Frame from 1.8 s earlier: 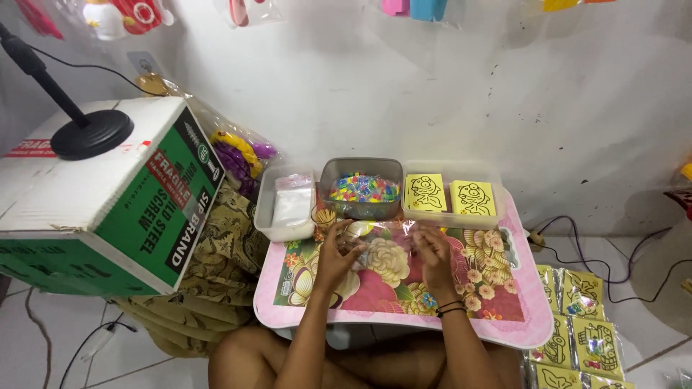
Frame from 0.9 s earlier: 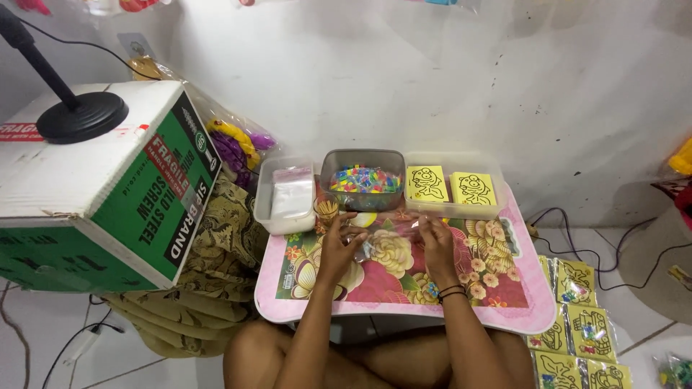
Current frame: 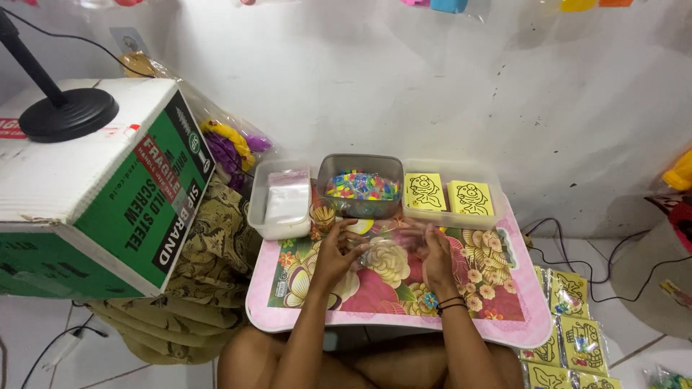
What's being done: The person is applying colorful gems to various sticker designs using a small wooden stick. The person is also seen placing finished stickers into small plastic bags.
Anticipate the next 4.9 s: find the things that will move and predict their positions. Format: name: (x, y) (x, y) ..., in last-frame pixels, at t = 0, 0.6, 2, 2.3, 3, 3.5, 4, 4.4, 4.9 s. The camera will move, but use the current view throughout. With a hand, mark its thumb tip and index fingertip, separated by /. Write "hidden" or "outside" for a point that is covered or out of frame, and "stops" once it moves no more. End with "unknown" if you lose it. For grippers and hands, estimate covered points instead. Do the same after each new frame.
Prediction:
yellow fish sticker card: (424, 191) (424, 191) (424, 191) (424, 189) (460, 180) (476, 198) (447, 230) (432, 238) (436, 241)
left hand: (368, 249)/(358, 222) (361, 241)/(361, 237) (369, 240)/(365, 230) (370, 239)/(366, 229) (369, 240)/(365, 231) (364, 240)/(361, 233) (363, 239)/(358, 232) stops
right hand: (427, 223)/(407, 220) (438, 223)/(413, 213) (431, 201)/(450, 202) (431, 198)/(445, 200) (475, 187)/(479, 178) (504, 188)/(519, 168) (470, 224)/(477, 214) (455, 231)/(461, 221) (460, 234)/(463, 225)

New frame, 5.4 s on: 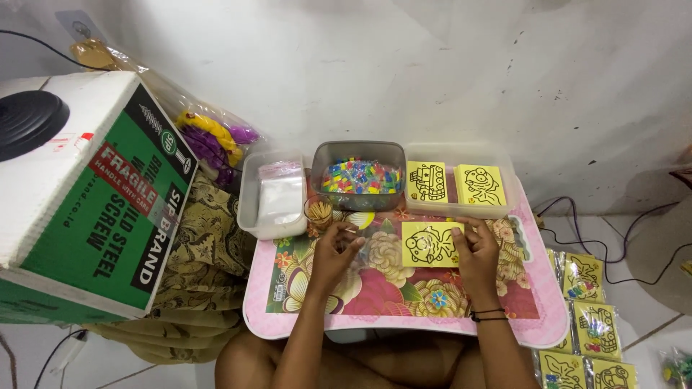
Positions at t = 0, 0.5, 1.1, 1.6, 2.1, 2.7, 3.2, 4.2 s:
yellow fish sticker card: (431, 244) (423, 247) (418, 244) (408, 249) (402, 249) (392, 243) (389, 244) (385, 241)
left hand: (363, 241)/(357, 229) (366, 244)/(361, 233) (365, 243)/(360, 231) (372, 259)/(370, 247) (370, 255)/(371, 247) stops
right hand: (457, 232)/(456, 222) (425, 248)/(444, 226) (437, 242)/(450, 211) (443, 251)/(443, 212) (429, 260)/(442, 214) (432, 252)/(441, 211) (435, 255)/(438, 214) (448, 239)/(459, 217)

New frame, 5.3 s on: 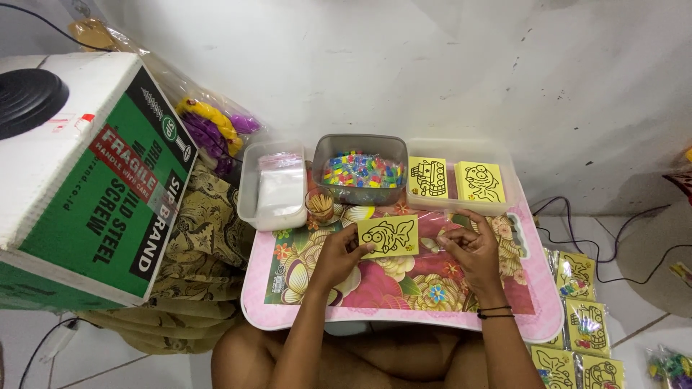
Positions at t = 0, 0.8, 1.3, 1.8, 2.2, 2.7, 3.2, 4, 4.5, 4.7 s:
right hand: (439, 240)/(458, 208) (442, 240)/(455, 211) (442, 239)/(456, 213) (444, 238)/(457, 219) (443, 237)/(458, 222) (442, 240)/(450, 223) (442, 238)/(448, 237) (440, 237)/(457, 224) stops

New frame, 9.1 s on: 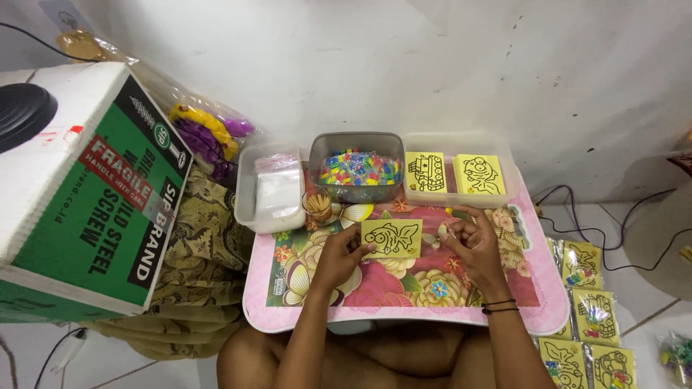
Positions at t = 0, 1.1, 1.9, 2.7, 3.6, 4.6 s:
clear plastic bag: (407, 238) (406, 238) (403, 235) (402, 236) (398, 236) (381, 234)
yellow fish sticker card: (391, 239) (391, 238) (388, 237) (387, 237) (380, 236) (371, 234)
left hand: (376, 248)/(372, 243) (375, 247)/(371, 243) (373, 245)/(371, 239) (371, 247)/(371, 238) (363, 236)/(362, 242) (354, 233)/(345, 245)
right hand: (442, 235)/(455, 207) (443, 235)/(457, 206) (439, 238)/(455, 205) (431, 254)/(436, 204) (451, 230)/(464, 206) (336, 197)/(322, 194)

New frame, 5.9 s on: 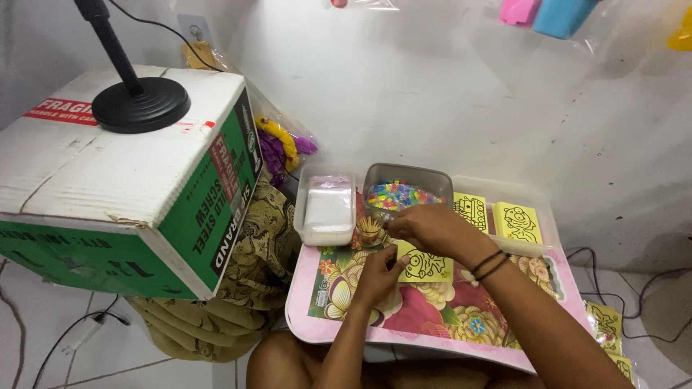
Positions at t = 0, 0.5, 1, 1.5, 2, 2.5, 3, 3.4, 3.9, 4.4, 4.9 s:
clear plastic bag: (435, 263) (442, 263) (444, 266) (442, 269) (442, 273) (438, 270) (441, 273) (444, 274) (447, 276) (442, 273) (441, 273)
yellow fish sticker card: (425, 263) (426, 263) (431, 266) (429, 267) (429, 272) (424, 271) (428, 272) (433, 274) (435, 276) (430, 274) (427, 274)
small wooden stick: hidden (544, 249) (480, 262) (447, 263) (442, 265) hidden hidden hidden hidden hidden hidden
left hand: (409, 258)/(399, 270) (407, 262)/(403, 268) (413, 261)/(412, 265) (413, 264)/(413, 259) (412, 267)/(414, 270) (407, 265)/(408, 262) (412, 268)/(414, 267) (412, 272)/(414, 273) (417, 274)/(418, 271) (415, 267)/(416, 270) (413, 265)/(412, 270)
right hand: (400, 234)/(397, 238) (530, 245)/(531, 241) (478, 266)/(475, 250) (441, 272)/(441, 263) (443, 269)/(445, 262) (445, 265)/(448, 258) (441, 271)/(446, 265) (444, 268)/(447, 264) (442, 270)/(458, 284) (448, 266)/(448, 251) (495, 242)/(460, 255)

